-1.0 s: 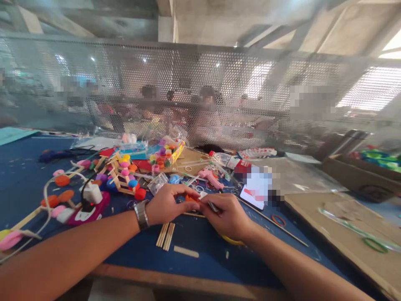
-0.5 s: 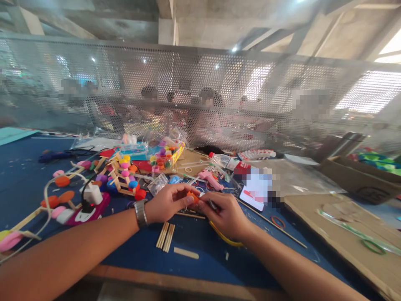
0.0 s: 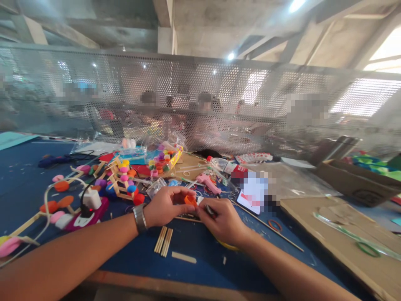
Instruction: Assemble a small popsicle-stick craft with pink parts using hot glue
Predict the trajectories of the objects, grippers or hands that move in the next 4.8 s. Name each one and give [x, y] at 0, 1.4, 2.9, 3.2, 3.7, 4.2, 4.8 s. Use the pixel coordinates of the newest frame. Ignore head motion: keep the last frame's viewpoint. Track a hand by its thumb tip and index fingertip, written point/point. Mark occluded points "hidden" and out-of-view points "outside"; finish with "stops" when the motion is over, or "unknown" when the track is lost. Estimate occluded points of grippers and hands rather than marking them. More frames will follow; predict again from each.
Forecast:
red utility knife: [211, 212] [204, 208] [203, 183] hidden hidden hidden hidden
clear bag of colorful caps: [167, 155] [167, 155] [167, 155] [167, 155] [162, 156] [163, 156] [158, 159]
left hand: [196, 211]/[195, 197] [194, 206]/[195, 194] [187, 208]/[189, 198] [190, 211]/[192, 200] [191, 211]/[193, 199] [189, 211]/[192, 201] [189, 215]/[190, 206]
right hand: [197, 207]/[206, 220] [194, 205]/[200, 216] [192, 179]/[193, 186] [163, 157]/[161, 156] [163, 169]/[163, 166] [165, 175]/[160, 172] [172, 157]/[167, 157]

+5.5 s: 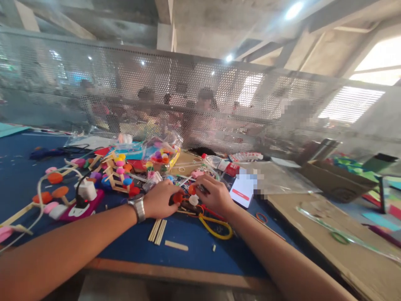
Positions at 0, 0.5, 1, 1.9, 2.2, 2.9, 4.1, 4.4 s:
red utility knife: [203, 189] [196, 192] [193, 193] [190, 200] [190, 202] [190, 203] [191, 198] [190, 196]
left hand: [176, 203]/[182, 197] [188, 201]/[190, 190] [183, 191]/[183, 185] [181, 192]/[187, 188] [188, 206]/[188, 190] [189, 205]/[187, 191] [187, 199]/[186, 188] [183, 190]/[184, 185]
right hand: [197, 186]/[193, 189] [189, 192]/[188, 194] [186, 194]/[186, 191] [182, 201]/[185, 199] [187, 202]/[186, 201] [187, 201]/[187, 202] [186, 200]/[186, 198] [181, 198]/[184, 191]

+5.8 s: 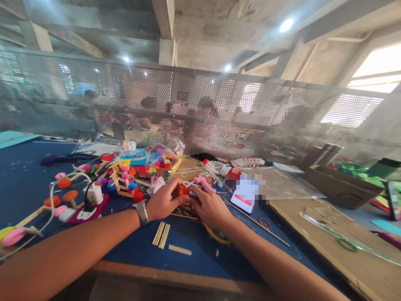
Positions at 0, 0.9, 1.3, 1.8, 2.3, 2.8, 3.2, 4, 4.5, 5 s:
left hand: [190, 197]/[186, 190] [187, 194]/[185, 189] [186, 192]/[186, 192] [186, 188]/[183, 186] [188, 195]/[186, 187] [187, 194]/[185, 188] stops

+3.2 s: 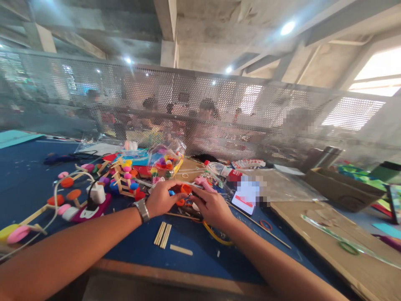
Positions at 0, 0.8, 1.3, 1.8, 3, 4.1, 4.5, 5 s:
orange plastic cap: [185, 189] [185, 191] [185, 190] [184, 189] [187, 193] [190, 193] stops
red utility knife: [198, 198] [196, 200] [197, 200] [198, 199] [198, 202] [202, 204] stops
right hand: [191, 196]/[187, 187] [188, 200]/[185, 187] [190, 198]/[185, 188] [190, 197]/[186, 189] [189, 203]/[187, 196] [190, 203]/[188, 194] [191, 205]/[198, 210] [189, 204]/[196, 211]

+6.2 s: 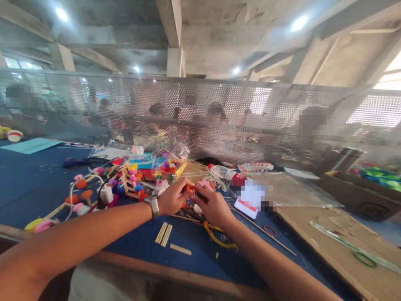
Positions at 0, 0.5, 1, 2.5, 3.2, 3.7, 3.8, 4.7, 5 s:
orange plastic cap: [189, 189] [191, 183] [183, 184] [185, 184] [187, 189] [184, 191] [185, 188] stops
left hand: [194, 191]/[193, 190] [190, 179]/[194, 183] [185, 176]/[185, 186] [187, 179]/[188, 184] [196, 197]/[191, 190] [195, 194]/[190, 192] [195, 193]/[191, 190] [195, 192]/[191, 186] [195, 192]/[189, 190]
right hand: [192, 196]/[189, 188] [189, 195]/[189, 186] [189, 200]/[184, 189] [192, 198]/[187, 190] [193, 199]/[188, 197] [190, 199]/[188, 198] [191, 198]/[189, 196] stops

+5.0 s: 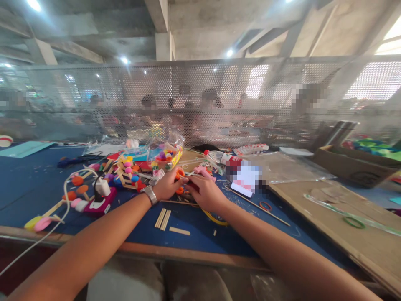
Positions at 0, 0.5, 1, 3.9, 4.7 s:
orange plastic cap: [179, 174] [178, 174] [172, 170] hidden hidden
red utility knife: [194, 186] [195, 185] [198, 181] [212, 200] [212, 200]
pink hot glue gun: [204, 172] [204, 172] [204, 172] hidden [212, 154]
left hand: [189, 178]/[184, 177] [189, 176]/[185, 176] [179, 168]/[177, 170] [182, 169]/[182, 176] [177, 165]/[177, 173]
right hand: [186, 185]/[182, 182] [187, 185]/[184, 182] [190, 180]/[188, 174] [212, 193]/[198, 185] [211, 158]/[211, 161]

